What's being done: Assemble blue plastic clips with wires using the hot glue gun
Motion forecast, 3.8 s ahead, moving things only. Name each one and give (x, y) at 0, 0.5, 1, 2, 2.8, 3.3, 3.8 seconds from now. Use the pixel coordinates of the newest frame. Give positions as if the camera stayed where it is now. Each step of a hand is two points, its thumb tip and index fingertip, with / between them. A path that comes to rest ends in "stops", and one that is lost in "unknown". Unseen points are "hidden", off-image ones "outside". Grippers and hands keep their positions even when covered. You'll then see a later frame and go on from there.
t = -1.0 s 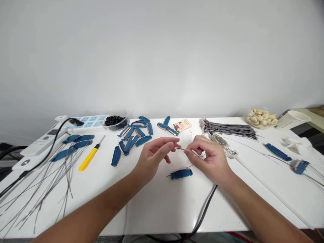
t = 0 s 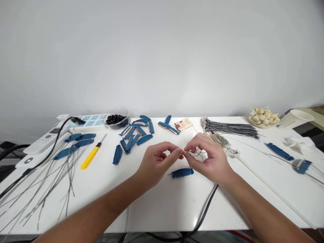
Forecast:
left hand: (181, 151)/(182, 157) (182, 151)/(182, 158) (181, 151)/(182, 159) (180, 153)/(182, 155) (181, 159)/(188, 154) (181, 159)/(182, 154) (178, 152)/(180, 151)

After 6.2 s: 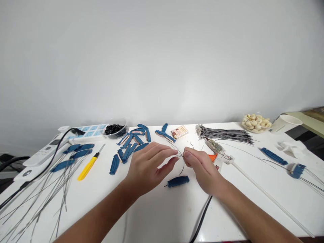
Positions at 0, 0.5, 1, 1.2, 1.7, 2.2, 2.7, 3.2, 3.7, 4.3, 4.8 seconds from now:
thin bent wire strands: (182, 155) (178, 158) (178, 161) (178, 161) (178, 159) (177, 160) (179, 161) (179, 162) (179, 160) (178, 161) (178, 158)
left hand: (174, 158)/(178, 154) (173, 162)/(177, 160) (173, 165)/(176, 165) (173, 165)/(176, 164) (172, 163)/(175, 160) (172, 164)/(175, 162) (175, 164)/(177, 162) (176, 164)/(178, 164) (177, 165)/(178, 166) (179, 169)/(180, 171) (170, 158)/(171, 162)
right hand: (185, 152)/(194, 166) (180, 154)/(189, 169) (178, 157)/(190, 170) (180, 157)/(191, 170) (181, 158)/(186, 168) (181, 162)/(181, 167) (183, 164)/(182, 169) (186, 164)/(184, 169) (184, 161)/(181, 166) (184, 162)/(180, 168) (182, 161)/(181, 162)

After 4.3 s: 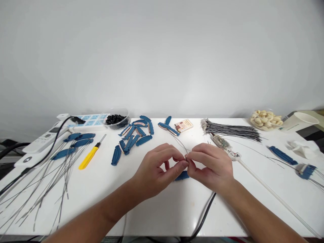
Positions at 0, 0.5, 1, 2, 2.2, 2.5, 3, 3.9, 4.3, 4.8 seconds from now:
thin bent wire strands: (186, 155) (185, 152) (181, 143) (176, 140) (176, 141) (179, 144) (177, 142) (179, 140) (180, 140) (182, 138)
left hand: (186, 164)/(187, 166) (176, 152)/(177, 157) (156, 132)/(154, 138) (166, 145)/(167, 143) (167, 146)/(170, 146) (171, 147)/(171, 148) (168, 140)/(168, 144) (162, 170)/(165, 172) (119, 240)/(130, 236) unknown
right hand: (192, 157)/(187, 164) (189, 155)/(187, 156) (189, 151)/(201, 161) (179, 140)/(181, 138) (177, 142)/(181, 140) (182, 149)/(186, 148) (179, 146)/(181, 142) (183, 145)/(184, 140) (187, 144)/(188, 139) (216, 146)/(227, 161)

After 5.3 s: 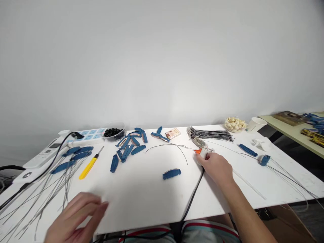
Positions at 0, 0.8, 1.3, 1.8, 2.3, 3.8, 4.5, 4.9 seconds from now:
blue plastic clip: (172, 173) (172, 173) (172, 173) (172, 173) (172, 173) (172, 173) (168, 149) (165, 149)
white hot glue gun with orange trigger: (204, 148) (216, 143) (229, 143) (234, 143) (237, 149) (222, 153) (186, 139) (180, 145)
right hand: (197, 153)/(206, 166) (219, 153)/(223, 165) (233, 154)/(235, 167) (233, 158)/(230, 166) (224, 163)/(223, 161) (212, 162)/(207, 161) (183, 153)/(178, 151) (181, 161)/(177, 162)

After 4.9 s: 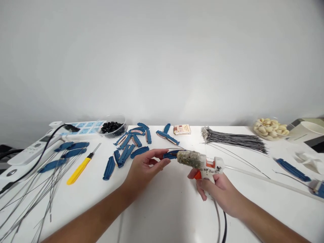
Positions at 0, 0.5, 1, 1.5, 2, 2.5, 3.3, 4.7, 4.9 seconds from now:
blue plastic clip: (173, 155) (173, 161) (172, 161) (178, 158) (168, 155) (175, 155) (178, 156) stops
white hot glue gun with orange trigger: (202, 164) (206, 173) (210, 175) (214, 178) (232, 172) (213, 178) (216, 182) hidden hidden
left hand: (169, 160)/(168, 152) (172, 170)/(170, 160) (171, 168)/(170, 162) (174, 170)/(169, 167) (165, 166)/(160, 163) (170, 169)/(163, 165) (173, 173)/(165, 168) (175, 175)/(167, 169) (175, 176)/(167, 169)
right hand: (197, 180)/(190, 179) (197, 188)/(191, 190) (200, 188)/(193, 189) (202, 192)/(194, 193) (209, 184)/(204, 186) (199, 193)/(193, 195) (198, 199)/(198, 203) unknown

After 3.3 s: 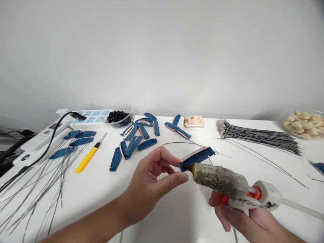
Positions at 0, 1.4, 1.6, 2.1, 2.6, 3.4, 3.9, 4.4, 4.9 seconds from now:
blue plastic clip: (196, 157) (199, 159) (199, 159) (199, 158) (199, 158) (198, 158) (197, 158) (185, 146) (188, 148)
white hot glue gun with orange trigger: (238, 188) hidden hidden (242, 189) (243, 189) (243, 190) (244, 180) (245, 171) (227, 167)
left hand: (187, 175)/(176, 167) (189, 179)/(179, 170) (189, 181)/(180, 171) (189, 181)/(179, 172) (189, 181)/(180, 172) (188, 179)/(179, 173) (186, 177)/(177, 169) (178, 160)/(169, 155) (181, 160)/(172, 156)

